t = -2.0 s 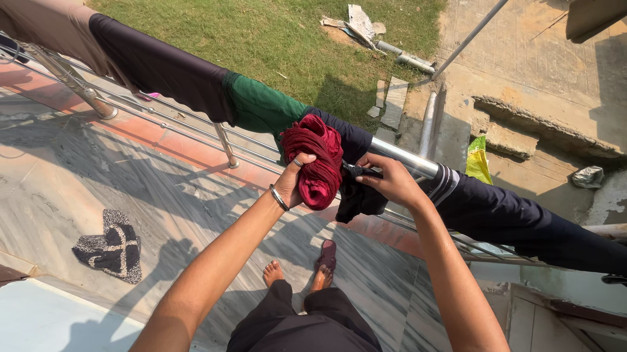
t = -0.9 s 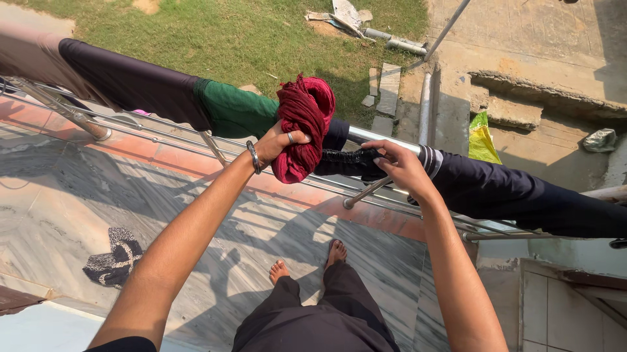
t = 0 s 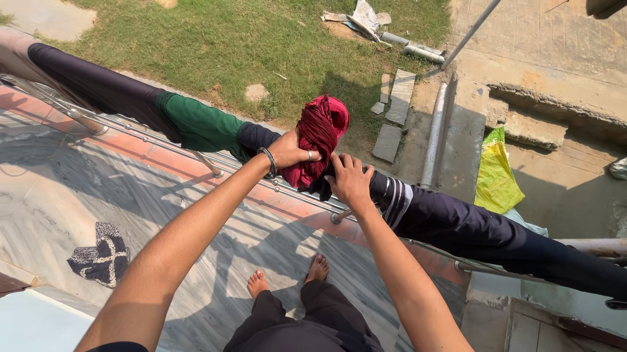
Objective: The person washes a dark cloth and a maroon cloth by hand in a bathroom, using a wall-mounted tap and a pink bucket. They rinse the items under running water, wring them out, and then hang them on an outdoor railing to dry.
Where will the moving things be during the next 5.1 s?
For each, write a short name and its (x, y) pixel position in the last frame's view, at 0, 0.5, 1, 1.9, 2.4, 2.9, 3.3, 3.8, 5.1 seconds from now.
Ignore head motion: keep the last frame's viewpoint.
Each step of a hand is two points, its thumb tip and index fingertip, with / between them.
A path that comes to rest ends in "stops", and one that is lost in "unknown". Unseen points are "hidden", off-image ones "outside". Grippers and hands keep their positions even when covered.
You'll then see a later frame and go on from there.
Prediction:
maroon fringed cloth: (318, 140) (314, 148) (319, 160) (425, 118) (526, 76) (574, 145) (527, 107) (491, 144) (537, 278)
small black shorts: (338, 178) (364, 173) stops
left hand: (318, 157)/(317, 135) (316, 160)/(322, 147) (337, 165)/(318, 128) (368, 74)/(364, 63) (413, 149)/(419, 108) (447, 160)/(447, 161) (480, 93)/(485, 98) (525, 121)/(578, 97) (487, 247)/(503, 237)
right hand: (329, 179)/(333, 153) (350, 148)/(333, 138) (342, 137)/(338, 126) (498, 80)/(494, 74) (609, 45)/(583, 40) unknown

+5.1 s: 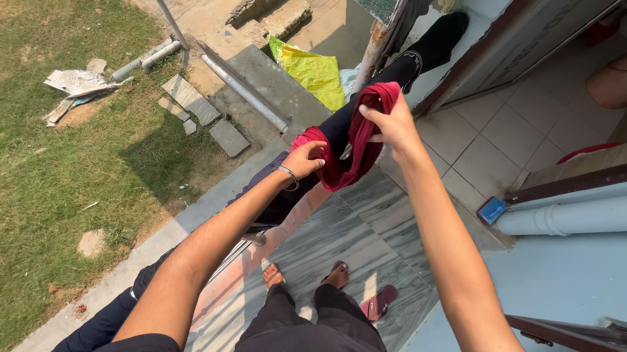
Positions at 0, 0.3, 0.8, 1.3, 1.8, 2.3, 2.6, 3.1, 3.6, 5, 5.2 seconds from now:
maroon fringed cloth: (348, 161) (307, 157) (324, 142) hidden hidden hidden hidden hidden hidden hidden hidden
pink bucket: (609, 83) (609, 83) (609, 83) (609, 83) (609, 83) (609, 83) (609, 83) (609, 83) (609, 83) (618, 105) (614, 113)
grey panel door: (524, 44) (524, 44) (524, 44) (524, 44) (524, 44) (524, 44) (524, 44) outside outside hidden hidden
left hand: (321, 164)/(322, 143) (302, 154)/(286, 135) (405, 122)/(410, 107) (573, 88)/(588, 90) outside outside outside outside outside outside (626, 12)/(619, 15)
right hand: (363, 111)/(375, 95) (305, 152)/(298, 126) (441, 133)/(443, 118) (603, 108)/(608, 99) outside outside outside outside outside outside (623, 54)/outside

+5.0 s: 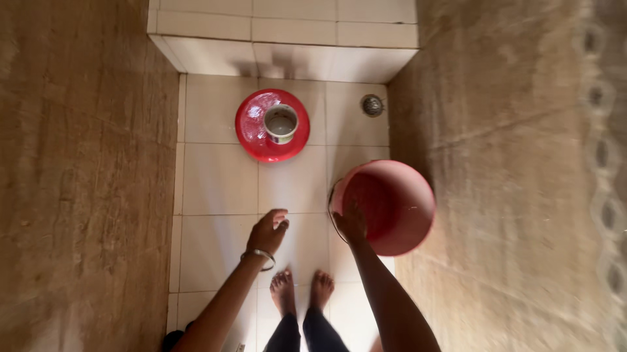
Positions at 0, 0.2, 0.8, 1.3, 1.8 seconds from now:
pink bucket: (384, 207) (389, 213) (312, 249) (229, 296) (227, 290)
left hand: (286, 222)/(285, 212) (281, 230)/(280, 222) (236, 230)/(237, 227) (130, 335)/(156, 327) (117, 273)/(120, 268)
right hand: (335, 212)/(350, 197) (336, 211)/(343, 198) (348, 251)/(337, 241) (138, 246)/(146, 245) (217, 254)/(223, 262)

